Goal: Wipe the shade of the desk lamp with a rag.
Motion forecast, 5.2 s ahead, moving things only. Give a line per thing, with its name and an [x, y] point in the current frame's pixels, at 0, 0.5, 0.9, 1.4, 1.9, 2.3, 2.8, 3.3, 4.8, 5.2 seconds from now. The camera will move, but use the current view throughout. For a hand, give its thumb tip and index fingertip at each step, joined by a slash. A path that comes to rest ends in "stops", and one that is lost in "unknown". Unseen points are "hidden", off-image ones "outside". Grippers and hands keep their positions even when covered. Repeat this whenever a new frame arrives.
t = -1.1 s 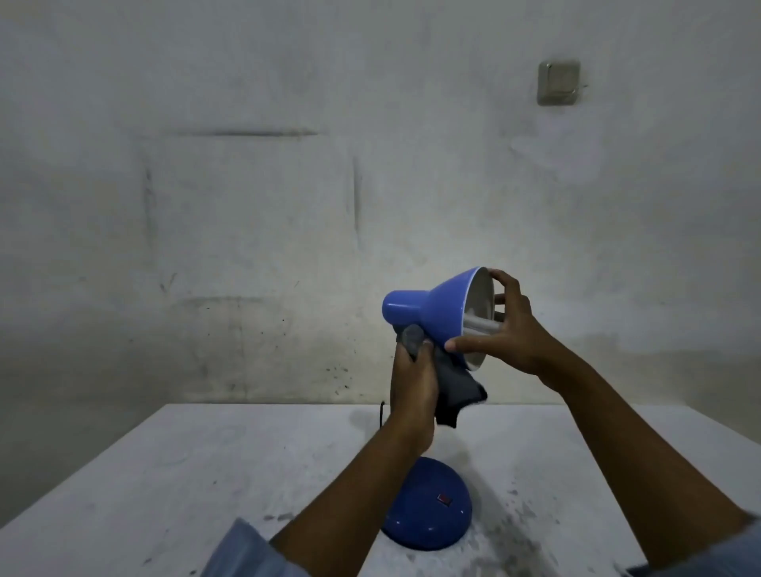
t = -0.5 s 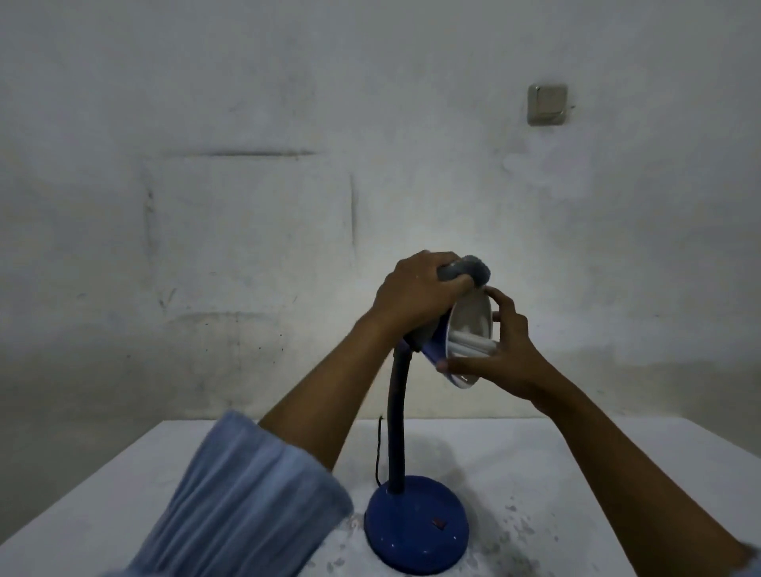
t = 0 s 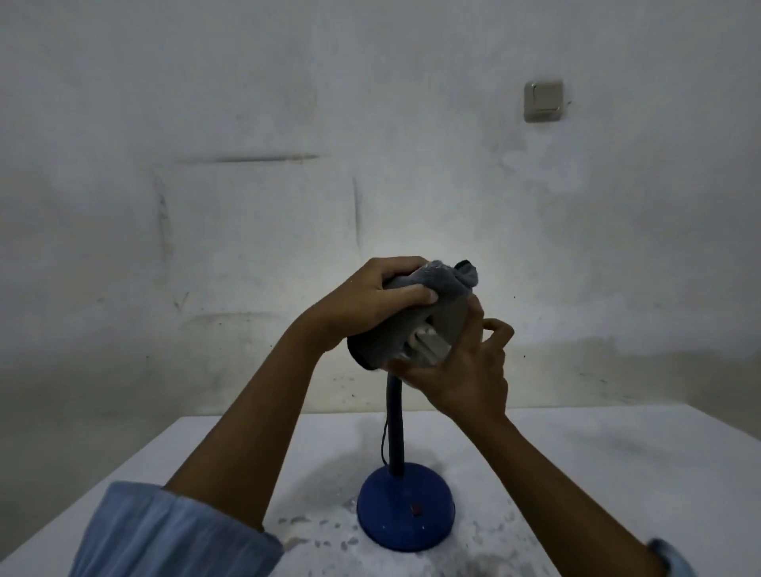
blue desk lamp: [395, 388] [399, 420] [396, 414] [393, 405] [393, 408] [391, 408] [390, 405] [394, 406] [390, 397] [390, 397]
gray and purple rag: [430, 285] [511, 331] [512, 342] [450, 331] [481, 319] [511, 337] [414, 410] [436, 400] [408, 526] [420, 511]
left hand: [438, 288]/[451, 281] [525, 283]/[496, 285] [424, 299]/[414, 272] [401, 311]/[419, 283] [404, 310]/[419, 284] [390, 311]/[410, 287] [394, 313]/[407, 286] [393, 311]/[411, 286] [362, 471]/[365, 453] [359, 475]/[361, 457]
right hand: [385, 364]/[467, 293] [527, 324]/[509, 274] [499, 333]/[507, 290] [405, 329]/[405, 320] [466, 302]/[456, 302] [504, 334]/[510, 322] [390, 414]/[412, 361] [434, 422]/[423, 366] [416, 526]/[394, 533] [421, 519]/[405, 525]

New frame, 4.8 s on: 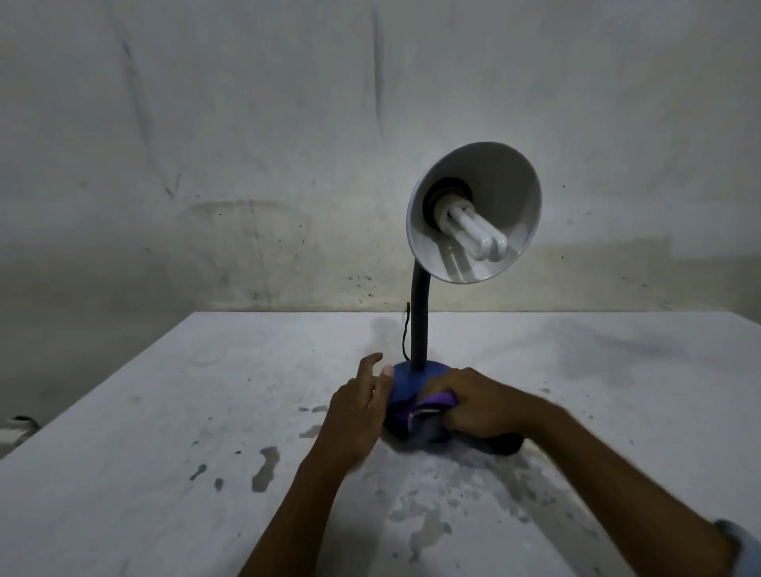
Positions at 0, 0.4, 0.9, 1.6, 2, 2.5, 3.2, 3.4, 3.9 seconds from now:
gray and purple rag: [438, 420] [450, 407] [420, 388] [470, 382] [440, 377] [453, 380] [451, 418] [459, 353] [446, 369]
left hand: [388, 367]/[389, 349] [385, 370]/[384, 353] [372, 365]/[367, 345] [383, 373]/[375, 349] stops
right hand: [446, 421]/[423, 426] [451, 414]/[435, 419] [424, 388]/[400, 381] [458, 392]/[470, 390] [435, 388]/[434, 372] [452, 388]/[443, 374] [431, 402]/[430, 392] [456, 358]/[450, 346] [439, 372]/[431, 355]

